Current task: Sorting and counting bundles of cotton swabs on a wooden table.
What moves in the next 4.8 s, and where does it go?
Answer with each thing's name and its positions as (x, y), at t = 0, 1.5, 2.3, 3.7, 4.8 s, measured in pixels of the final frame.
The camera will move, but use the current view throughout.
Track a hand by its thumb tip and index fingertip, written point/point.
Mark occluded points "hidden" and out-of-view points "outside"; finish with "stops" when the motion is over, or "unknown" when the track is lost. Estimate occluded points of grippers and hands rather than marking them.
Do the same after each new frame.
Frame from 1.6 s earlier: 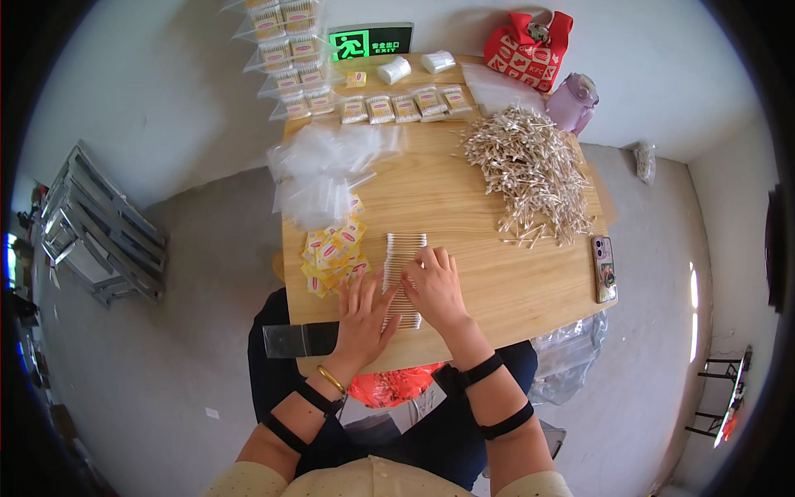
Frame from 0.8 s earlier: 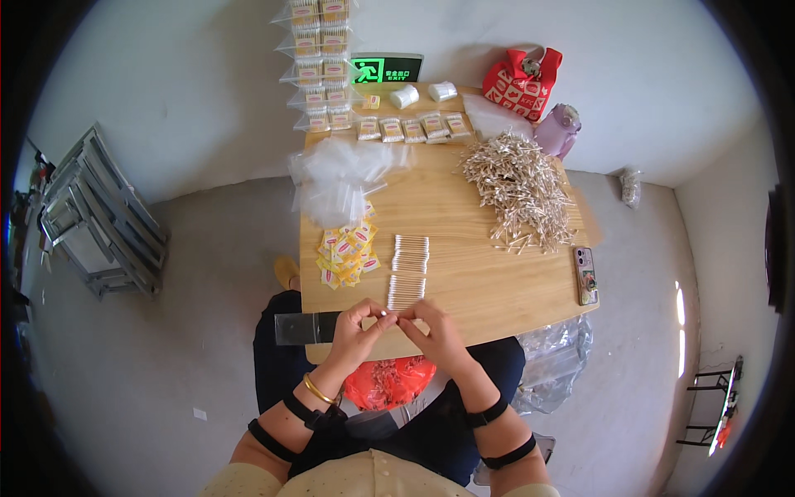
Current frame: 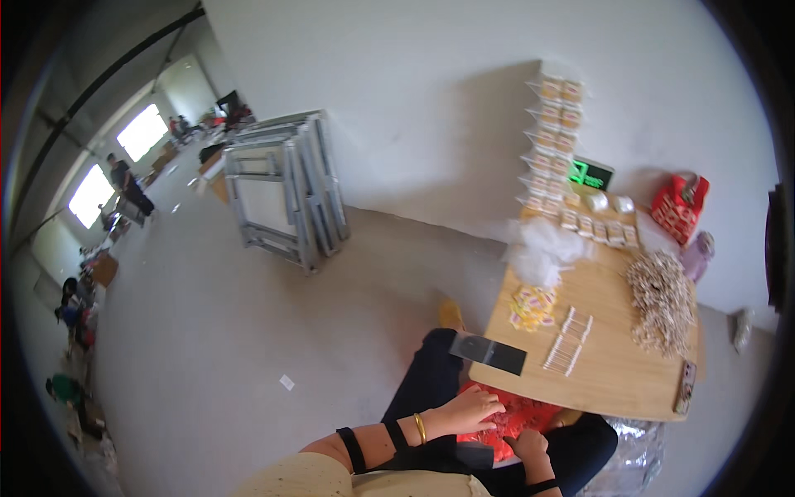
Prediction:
left hand: (492, 426)/(501, 410) (327, 258)/(300, 249) (387, 319)/(362, 292) (327, 260)/(298, 237) (435, 336)/(437, 329)
right hand: (506, 436)/(521, 441) (514, 419)/(517, 411) (532, 423)/(535, 416) (531, 441)/(532, 429) (526, 431)/(526, 428)

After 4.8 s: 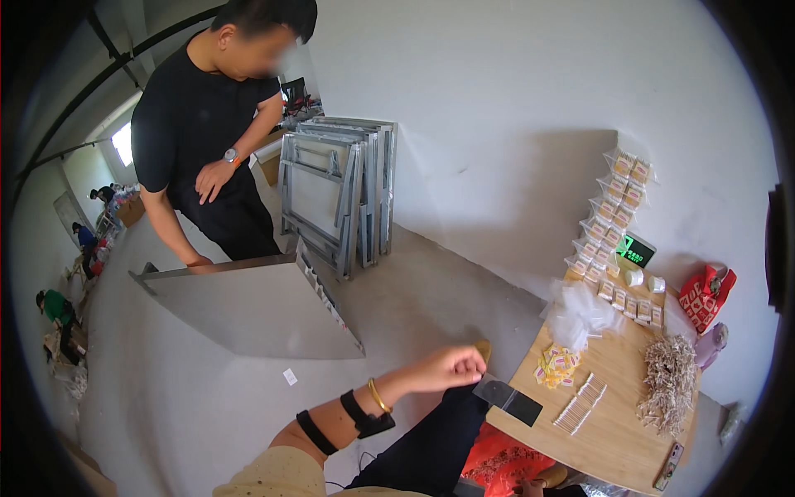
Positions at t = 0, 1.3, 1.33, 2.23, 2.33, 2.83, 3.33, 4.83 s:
single cotton swab: hidden hidden hidden hidden hidden (622, 383) (608, 377) (607, 375)
left hand: (477, 376)/(479, 369) (562, 427)/(562, 423) (563, 427)/(562, 423) (567, 442)/(568, 437) (563, 436)/(564, 430) (602, 392)/(613, 376) (599, 373)/(600, 370) (588, 400)/(597, 375)
right hand: (517, 483)/(518, 479) (620, 438)/(626, 433) (624, 436)/(631, 431) (631, 408)/(634, 409) (624, 392)/(624, 394) (638, 411)/(639, 402) (636, 394)/(635, 394) (614, 385)/(617, 382)

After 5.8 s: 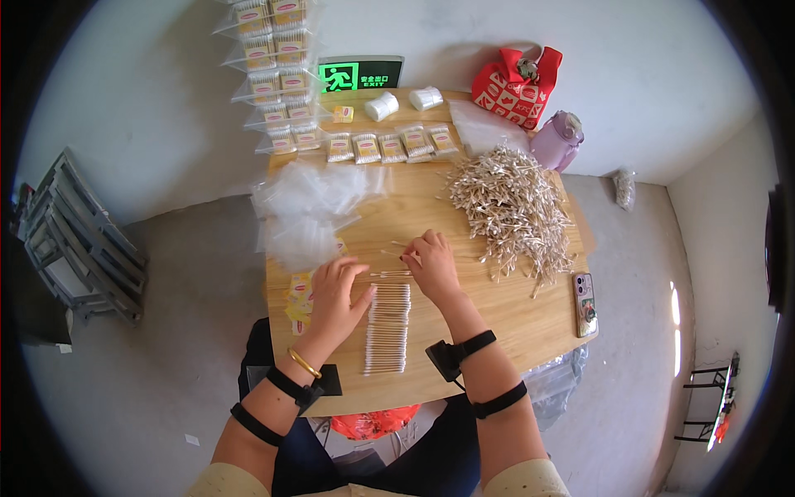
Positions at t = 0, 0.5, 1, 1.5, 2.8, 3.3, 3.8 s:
single cotton swab: (391, 256) (374, 364) (374, 450) (378, 419) hidden hidden hidden
left hand: (375, 289)/(365, 268) (372, 356)/(367, 356) (369, 444)/(370, 440) (343, 432)/(350, 423) (361, 392)/(364, 381) (413, 318)/(391, 270) (401, 314)/(391, 268)
right hand: (407, 255)/(408, 252) (383, 368)/(373, 369) (388, 448)/(367, 450) (394, 426)/(383, 423) (410, 267)/(398, 258) (443, 294)/(442, 273) (394, 272)/(402, 244)

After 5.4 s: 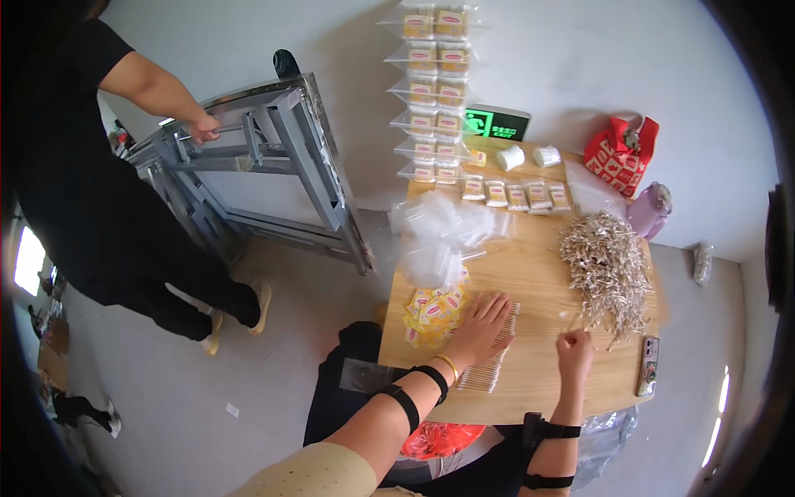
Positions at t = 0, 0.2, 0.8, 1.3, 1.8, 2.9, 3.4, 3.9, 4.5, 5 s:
left hand: (512, 335)/(507, 299) (505, 336)/(499, 300) (513, 336)/(504, 299) (516, 339)/(507, 304) (509, 343)/(498, 301) (501, 338)/(495, 295) (484, 294)/(472, 266) (501, 327)/(490, 284) (503, 360)/(499, 312) (432, 399)/(430, 361)
right hand: (558, 337)/(563, 338) (530, 318)/(536, 317) (510, 312)/(508, 297) (530, 318)/(531, 299) (525, 319)/(527, 299) (519, 318)/(524, 299) (520, 303)/(525, 282) (538, 316)/(543, 295) (538, 333)/(542, 314) (539, 346)/(542, 330)

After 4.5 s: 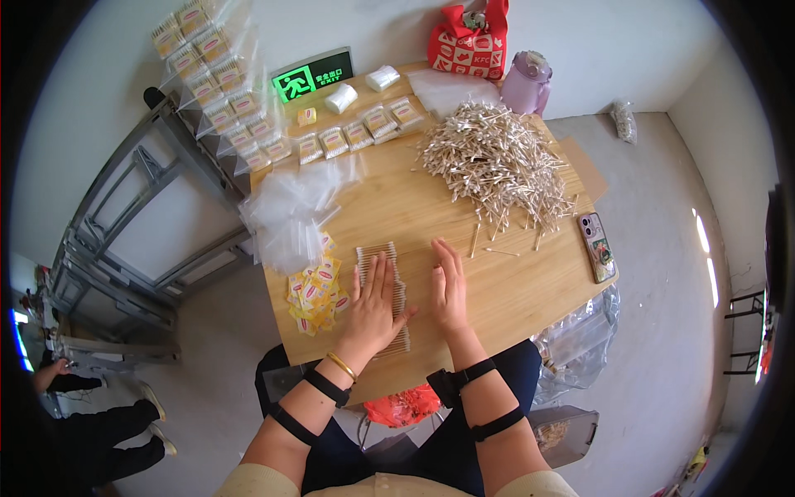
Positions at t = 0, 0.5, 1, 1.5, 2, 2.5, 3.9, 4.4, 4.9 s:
left hand: (417, 307)/(388, 260) (359, 377)/(335, 342) (336, 408)/(307, 382) (340, 415)/(318, 392) (349, 416)/(329, 392) (350, 418)/(331, 394) (369, 390)/(357, 388) stops
right hand: (438, 265)/(436, 242) (453, 276)/(451, 257) (463, 316)/(461, 301) (452, 333)/(449, 321) (449, 339)/(445, 329) (450, 342)/(447, 334) (400, 358)/(392, 338) (399, 351)/(393, 332) (399, 344)/(394, 327)

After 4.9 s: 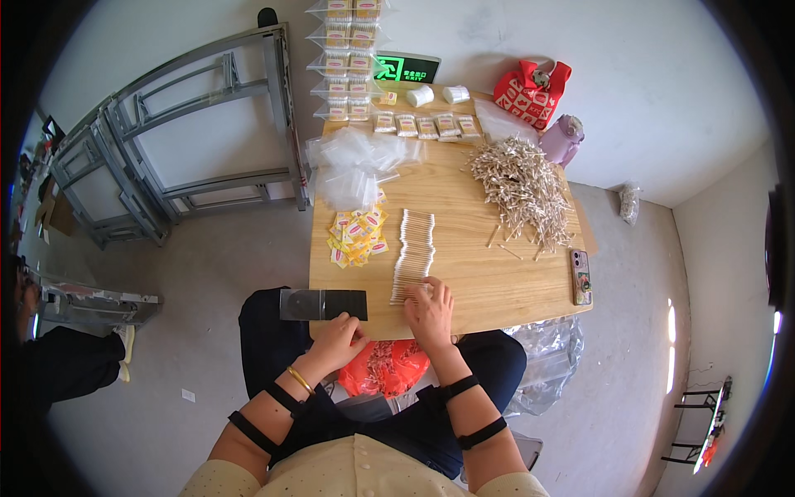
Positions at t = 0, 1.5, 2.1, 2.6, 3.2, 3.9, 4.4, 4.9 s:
left hand: (366, 340)/(356, 335) (394, 318)/(388, 296) (405, 319)/(399, 280) (405, 316)/(399, 278) (402, 317)/(397, 280) (389, 308)/(386, 272) (393, 313)/(380, 276) unknown
right hand: (408, 303)/(410, 286) (415, 290)/(411, 281) (421, 288)/(420, 282) (416, 282)/(419, 280) (437, 289)/(440, 285) (385, 308)/(409, 276) (394, 315)/(417, 282) (391, 317)/(414, 285)

